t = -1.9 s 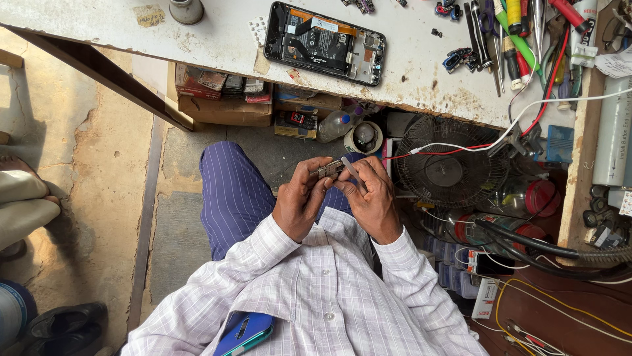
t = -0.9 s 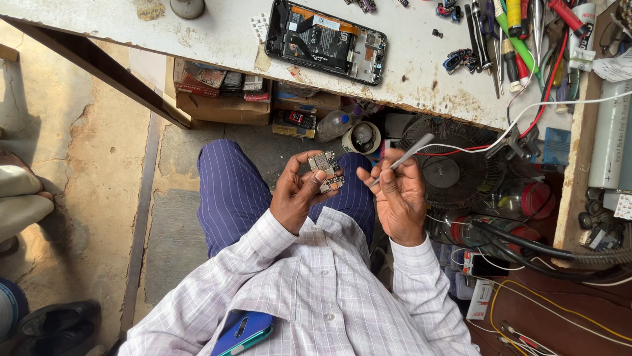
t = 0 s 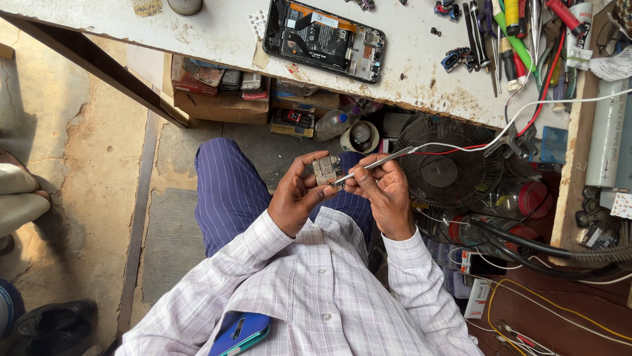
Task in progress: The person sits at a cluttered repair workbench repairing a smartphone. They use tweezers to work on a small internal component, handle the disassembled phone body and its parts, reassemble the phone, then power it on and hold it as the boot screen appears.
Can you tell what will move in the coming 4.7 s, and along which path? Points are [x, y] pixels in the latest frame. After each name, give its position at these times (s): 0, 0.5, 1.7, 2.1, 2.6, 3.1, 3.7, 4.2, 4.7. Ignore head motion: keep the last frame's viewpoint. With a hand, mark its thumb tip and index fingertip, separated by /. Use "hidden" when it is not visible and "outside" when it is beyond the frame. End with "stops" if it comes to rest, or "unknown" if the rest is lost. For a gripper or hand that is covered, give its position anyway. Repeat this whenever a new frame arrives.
metal tweezers: [375, 165] [384, 170] [376, 185] [381, 197] [379, 193] [376, 188] [373, 186] stops
phone motherboard: [328, 172] [324, 169] [311, 157] [319, 162] [322, 165] stops
small camera module: hidden hidden [349, 175] [342, 179] [346, 183] [341, 180] [338, 180] stops
left hand: [329, 190]/[325, 153] [320, 173]/[320, 151] [306, 161]/[294, 133] [319, 179]/[330, 171] [329, 186]/[335, 182] stops
right hand: [361, 170]/[362, 164] [366, 176]/[362, 165] [349, 181]/[348, 172] [350, 187]/[351, 177] [352, 188]/[344, 171] [351, 181]/[344, 172] stops

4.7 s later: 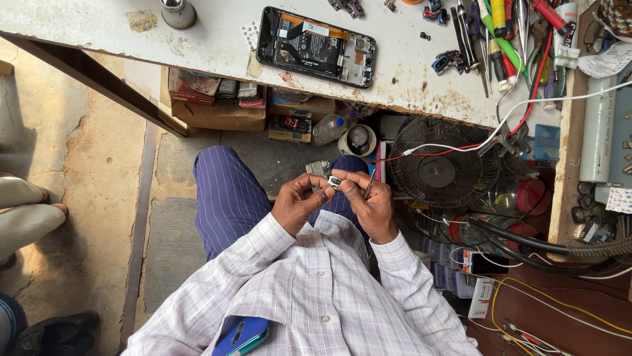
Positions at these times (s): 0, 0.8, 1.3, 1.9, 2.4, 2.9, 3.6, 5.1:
metal tweezers: [369, 187] [428, 50] [363, 1] outside outside [375, 166] [367, 173] [422, 77]
phone motherboard: [319, 171] [288, 168] [281, 169] [280, 168] [287, 165] [320, 161] stops
small camera module: [334, 182] [388, 54] hidden hidden hidden hidden hidden hidden
small camera module: hidden hidden hidden hidden outside [338, 176] stops
left hand: [330, 192]/[330, 185] [298, 183]/[286, 142] [290, 187]/[282, 156] [290, 186]/[287, 161] [295, 183]/[293, 158] [323, 183]/[331, 177] [328, 184]/[332, 182] [320, 176]/[329, 177]
right hand: [345, 183]/[337, 174] [396, 59]/[398, 47] [360, 13]/outside [349, 10]/[354, 2] outside [349, 175]/[344, 168] [347, 178]/[342, 173] [337, 190]/[348, 159]

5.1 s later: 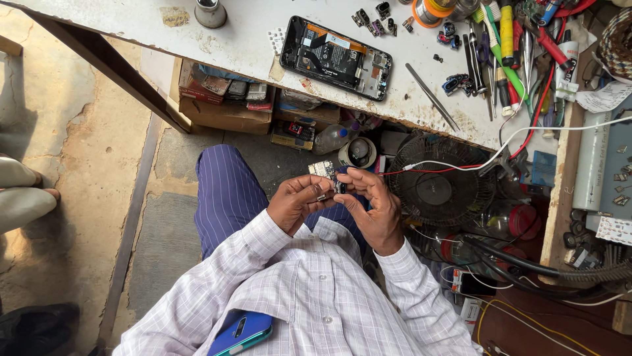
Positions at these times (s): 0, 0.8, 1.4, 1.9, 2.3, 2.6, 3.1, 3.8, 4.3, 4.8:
phone motherboard: [324, 173] [328, 173] [321, 175] [322, 181] [323, 182] [323, 183] [325, 186] [326, 188] stops
left hand: [322, 183]/[331, 185] [326, 181]/[336, 185] [317, 180]/[314, 154] [319, 185]/[313, 160] [321, 188]/[318, 167] [321, 189]/[321, 168] [322, 193]/[324, 171] [323, 196]/[324, 173] stops
right hand: [338, 198]/[352, 169] [342, 198]/[358, 171] [356, 197]/[353, 186] [341, 198]/[346, 182] [341, 197]/[346, 181] [341, 198]/[343, 182] [340, 199]/[340, 189] [340, 201]/[337, 191] [343, 198]/[336, 192] [344, 197]/[335, 193]

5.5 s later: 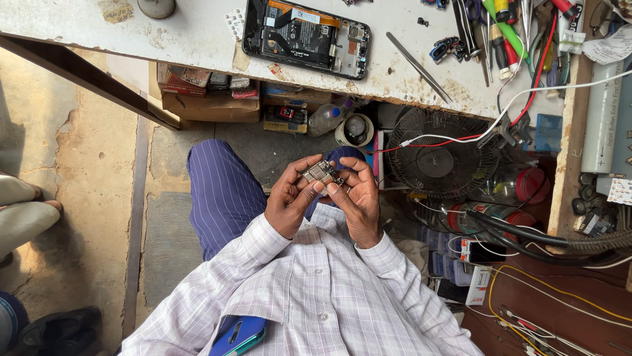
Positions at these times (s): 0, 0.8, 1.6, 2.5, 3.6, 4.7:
phone motherboard: [322, 175] [312, 170] [302, 178] [308, 175] [348, 171] [361, 169]
opened black smartphone body: [306, 38] [306, 38] [306, 38] [306, 38] [306, 38] [290, 41]
left hand: [318, 185]/[319, 159] [310, 178]/[306, 153] [309, 179]/[282, 137] [252, 132]/[324, 151] [289, 66]/outside [288, 43]/outside
right hand: [332, 185]/[342, 159] [324, 188]/[344, 151] [318, 193]/[342, 156] [333, 172]/[340, 146] [365, 176]/[364, 164] [376, 176]/[376, 164]

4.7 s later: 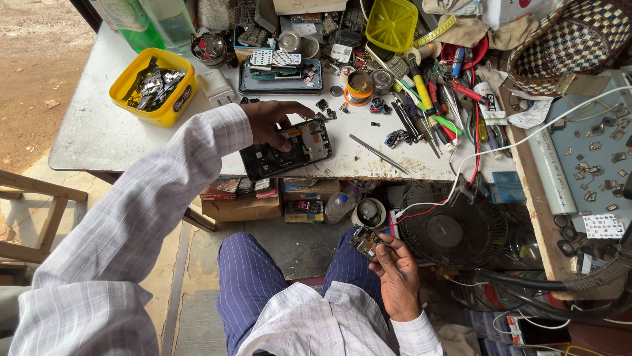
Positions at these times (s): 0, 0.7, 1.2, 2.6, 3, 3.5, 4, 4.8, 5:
phone motherboard: [368, 243] [363, 240] [333, 252] [328, 259] [327, 258] [329, 258] [330, 256] [337, 259] [338, 261]
opened black smartphone body: [286, 150] [330, 273] [325, 279] [324, 281] [324, 281] [324, 282] [324, 280] [331, 282] [332, 284]
left hand: [290, 151]/[318, 114] [332, 279]/[333, 248] [329, 291]/[324, 254] [322, 283]/[309, 243] [325, 288]/[310, 241] [327, 294]/[313, 242] [330, 290]/[315, 240] [334, 291]/[321, 242] [335, 292]/[323, 243]
right hand: [382, 248]/[382, 237] [386, 241]/[387, 231] [352, 249]/[352, 243] [342, 250]/[354, 235] [345, 264]/[344, 246] [349, 275]/[340, 255] [350, 272]/[342, 255] [355, 273]/[354, 239] [354, 273]/[348, 241]

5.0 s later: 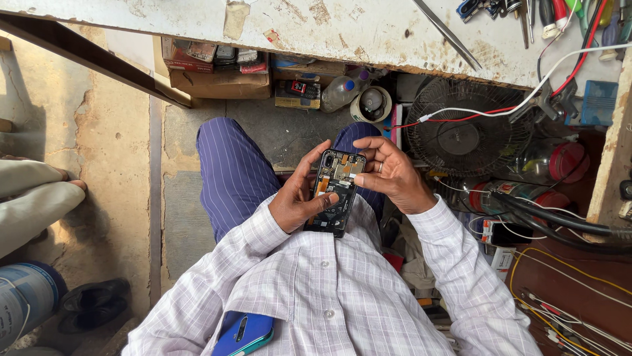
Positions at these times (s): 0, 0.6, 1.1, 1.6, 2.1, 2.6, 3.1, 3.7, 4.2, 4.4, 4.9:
phone motherboard: [342, 165] [340, 165] [340, 166] [344, 164] [343, 161] [342, 160] [339, 168] [344, 177] [344, 177] [344, 178] [350, 171]
left hand: [335, 199]/[326, 143] [338, 200]/[330, 143] [339, 201]/[331, 143] [339, 198]/[331, 141] [339, 197]/[328, 138] [336, 197]/[326, 137] [332, 195]/[323, 147] [346, 207]/[328, 154] [345, 208]/[328, 156] [346, 209]/[330, 156] [333, 200]/[333, 148]
right hand: [358, 180]/[355, 143] [349, 154]/[345, 143] [349, 156]/[350, 149] [357, 152]/[354, 132] [346, 157]/[355, 126] [351, 162]/[355, 126] [358, 189]/[370, 138] [355, 192]/[375, 150] [356, 189]/[377, 154] [356, 189]/[377, 156] [348, 189]/[376, 139]

